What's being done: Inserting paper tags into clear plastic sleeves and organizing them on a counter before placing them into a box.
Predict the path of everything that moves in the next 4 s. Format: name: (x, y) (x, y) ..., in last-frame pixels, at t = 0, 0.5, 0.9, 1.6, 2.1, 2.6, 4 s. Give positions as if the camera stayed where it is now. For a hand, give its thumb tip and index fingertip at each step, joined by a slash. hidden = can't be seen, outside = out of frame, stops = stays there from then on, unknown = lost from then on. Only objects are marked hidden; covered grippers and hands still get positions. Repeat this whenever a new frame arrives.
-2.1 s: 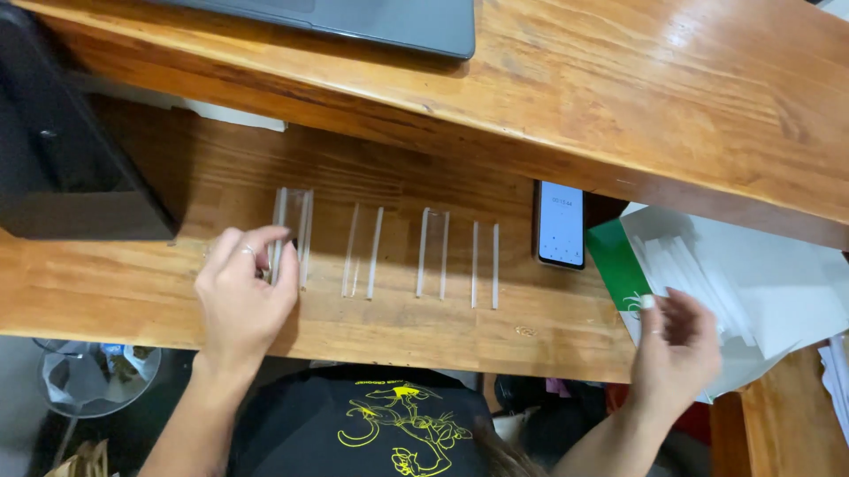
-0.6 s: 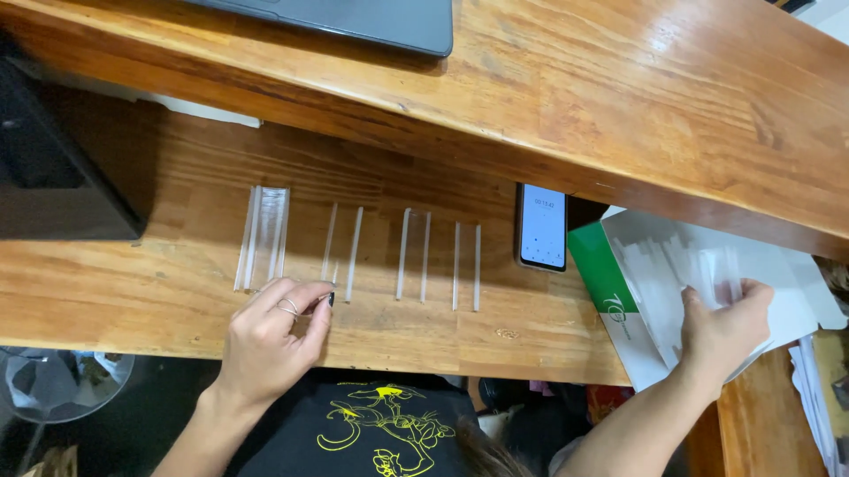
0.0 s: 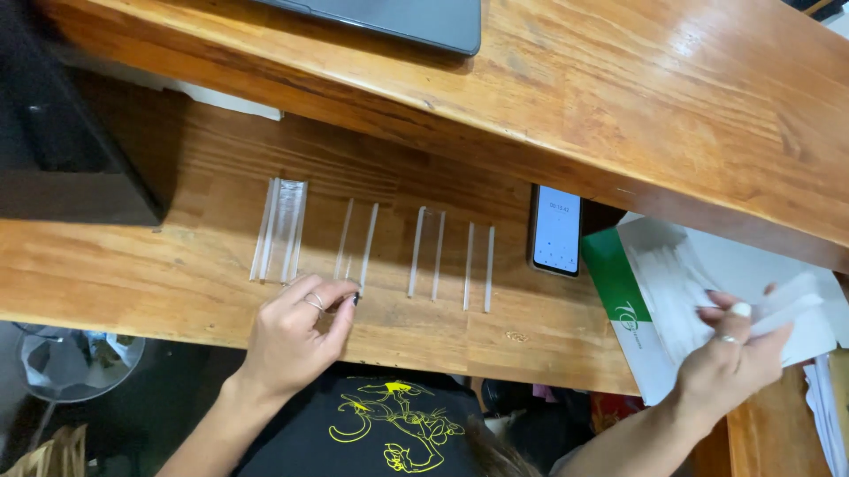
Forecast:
clear plastic sleeve: (780, 305) (431, 315) (413, 320) (401, 332) (402, 346) (470, 396) (425, 253)
clear plastic sleeve: hidden hidden hidden hidden (388, 309) (297, 223) (365, 243)
left hand: (348, 298)/(355, 292) (401, 313)/(410, 285) (395, 305)/(400, 304) (398, 317)/(403, 309) (375, 295)/(379, 288) (258, 234)/(269, 223) (337, 290)/(353, 280)
right hand: (745, 311)/(764, 283) (422, 326)/(430, 291) (420, 318)/(419, 305) (418, 333)/(436, 283) (439, 338)/(443, 334) (526, 417)/(539, 412) (434, 303)/(433, 294)

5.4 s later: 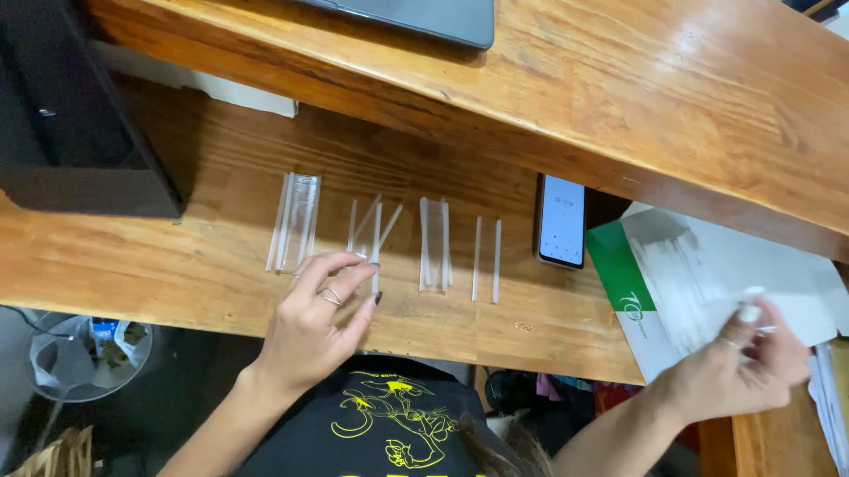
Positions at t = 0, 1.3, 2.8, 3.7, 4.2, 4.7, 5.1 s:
clear plastic sleeve: (727, 294) (495, 243) stops
bunch of clear plastic sleeves: hidden (695, 274) (523, 276) (460, 289) (458, 312) (461, 317) (475, 306)
clear plastic sleeve: hidden hidden hidden hidden (402, 319) (386, 302) (373, 228)
left hand: (369, 294)/(373, 270) (400, 330)/(403, 308) (454, 316)/(454, 252) (411, 275)/(408, 244) (409, 308)/(418, 299) (392, 294)/(384, 286) (362, 237)/(361, 237)
right hand: (752, 305)/(755, 300) (669, 280)/(719, 280) (525, 287)/(552, 286) (479, 298)/(491, 275) (488, 310)/(480, 286) (479, 301)/(474, 281) (497, 296)/(498, 271)

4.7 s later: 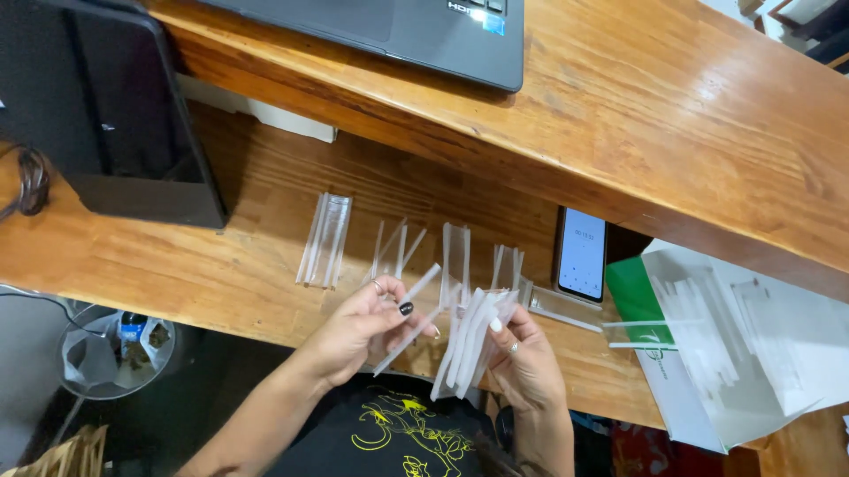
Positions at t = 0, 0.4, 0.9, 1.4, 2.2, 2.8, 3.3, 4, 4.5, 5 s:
bunch of clear plastic sleeves: (472, 341) (487, 330) (475, 322) (476, 322) (494, 326) (458, 323) (384, 259) (429, 319) (437, 341) (385, 297)
clear plastic sleeve: (402, 318) (393, 247) (389, 245) (389, 245) (389, 245) (389, 245) (389, 245) (389, 245) (389, 245) hidden
clear plastic sleeve: hidden hidden hidden (419, 296) (327, 238) (332, 231) stops
clear plastic sleeve: hidden hidden hidden hidden hidden hidden (482, 277) (508, 279) (508, 279) hidden
clear plastic sleeve: hidden hidden hidden hidden hidden hidden hidden hidden (460, 356) (473, 272)
left hand: (406, 313)/(400, 304) (381, 256)/(380, 256) (437, 295)/(439, 277) (415, 287)/(419, 271) (340, 226)/(326, 199) (453, 295)/(456, 296) (373, 233)/(374, 227) (434, 302)/(428, 290) (425, 306)/(429, 306) (371, 257)/(380, 256)
right hand: (491, 325)/(487, 305) (509, 322)/(511, 297) (496, 314)/(500, 292) (505, 324)/(494, 307) (513, 317)/(519, 312) (471, 323)/(486, 304) (496, 257)/(506, 244) (448, 302)/(466, 255) (459, 358)/(469, 349) (489, 248)/(514, 235)

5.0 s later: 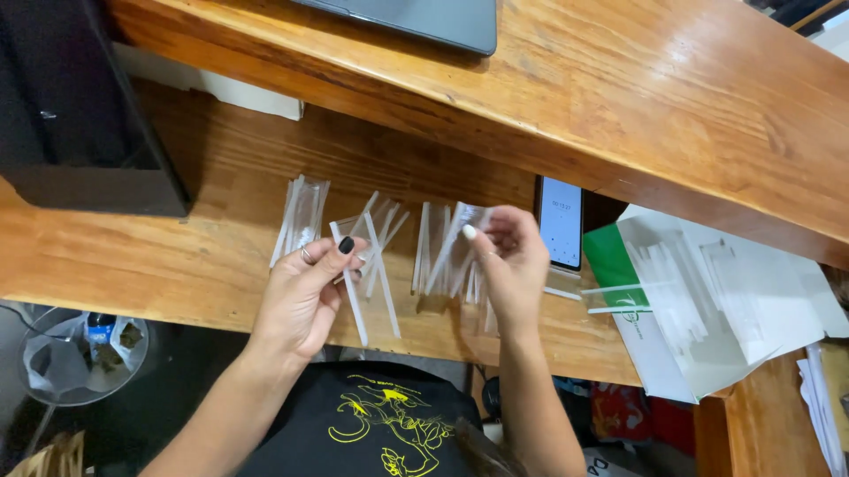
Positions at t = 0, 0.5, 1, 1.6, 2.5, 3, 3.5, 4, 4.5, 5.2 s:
bunch of clear plastic sleeves: (366, 281) (373, 291) (386, 293) (372, 296) (392, 271) (365, 229) (373, 238) stops
clear plastic sleeve: (455, 250) (433, 250) (433, 250) (433, 250) (433, 250) (433, 250) (433, 250) (433, 250) (433, 250) hidden
clear plastic sleeve: (562, 284) (562, 284) (562, 284) (562, 284) (562, 284) (542, 277) (540, 287) (543, 301) (555, 292) (447, 251)
left hand: (349, 241)/(359, 240) (373, 260)/(375, 255) (386, 265)/(387, 260) (374, 267)/(373, 259) (385, 291)/(372, 278) (356, 238)/(348, 231) (361, 248)/(350, 240) (367, 258)/(362, 263) (398, 276)/(395, 281) (412, 304)/(412, 309)
right hand: (470, 226)/(494, 211) (458, 240)/(490, 216) (487, 321)/(521, 297) (479, 278)/(511, 265) (429, 283)/(445, 241) (548, 297)/(548, 271) (531, 308)/(540, 286) (536, 322)/(554, 299) (557, 295)/(572, 294) (452, 249)/(463, 245)

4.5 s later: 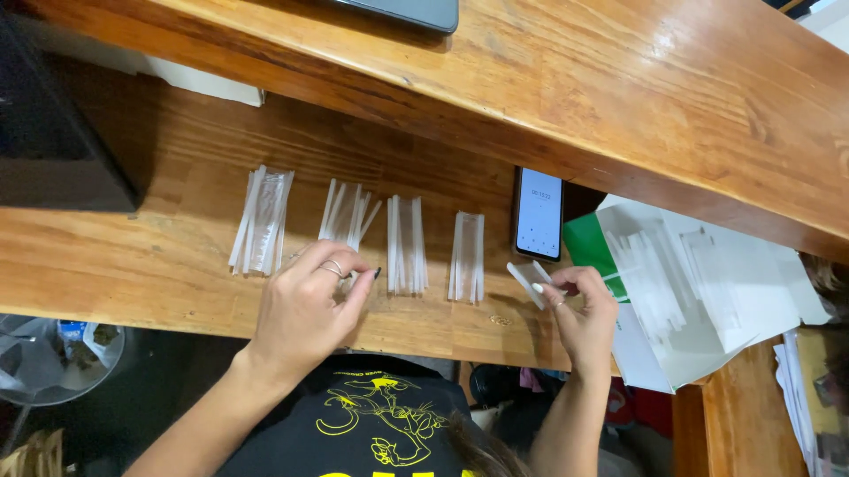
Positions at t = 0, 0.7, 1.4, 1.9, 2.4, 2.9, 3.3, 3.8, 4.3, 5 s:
clear plastic sleeve: (535, 284) (420, 245) (398, 237) stops
clear plastic sleeve: (616, 286) (616, 286) (616, 286) (593, 291) (574, 275) (420, 238) (425, 237) (435, 233) (466, 255) (466, 255)
left hand: (369, 271)/(365, 276) (381, 300)/(381, 306) (340, 308)/(337, 313) (343, 303)/(342, 312) (325, 309)/(324, 319) (313, 319)/(313, 327) (334, 311)/(330, 322) (340, 307)/(338, 313) (327, 302)/(327, 311) (338, 304)/(335, 315)
right hand: (537, 286)/(552, 284) (429, 241)/(440, 237) (538, 273)/(544, 284) (595, 306)/(608, 323) (557, 301)/(582, 299) (454, 265)/(444, 254) (452, 259)/(439, 238) (448, 244)/(457, 228) (516, 254)/(525, 242) (662, 299)/(687, 291)

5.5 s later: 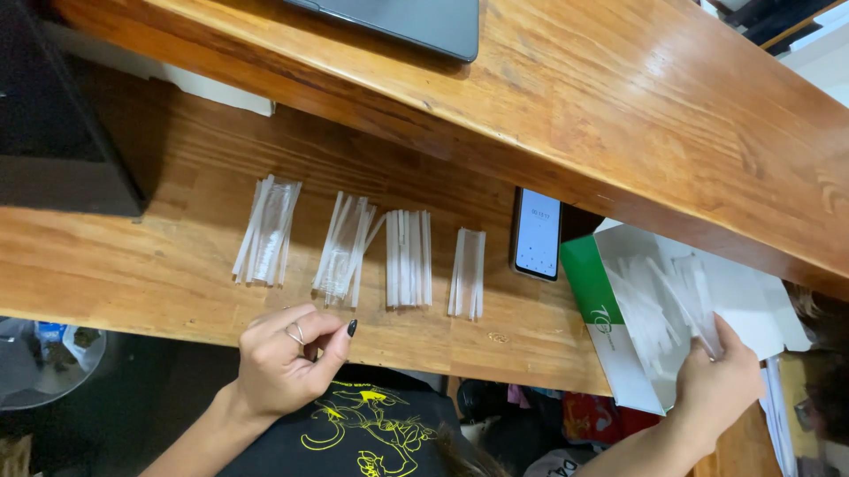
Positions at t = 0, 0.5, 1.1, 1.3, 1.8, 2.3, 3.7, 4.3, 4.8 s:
small bunch of clear plastic sleeves: (690, 302) (722, 318) (391, 294) (387, 296) (326, 280) (340, 293) (327, 308) (388, 290) (420, 255)
clear plastic sleeve: hidden hidden (418, 294) (415, 288) (500, 269) (472, 270) (471, 266) (469, 249) (469, 249)
left hand: (344, 324)/(340, 335) (379, 333)/(389, 319) (387, 299)/(386, 282) (387, 299)/(388, 288) (339, 286)/(342, 274) (361, 297)/(361, 284) (356, 325)/(343, 286) (375, 318)/(359, 259) (333, 304)/(331, 289)
right hand: (705, 341)/(719, 317) (704, 342)/(725, 337) (421, 330)/(412, 304) (427, 321)/(408, 303) (501, 283)/(512, 276) (486, 274)/(497, 280) (477, 264)/(501, 252) (409, 321)/(417, 310) (438, 274)/(444, 267)

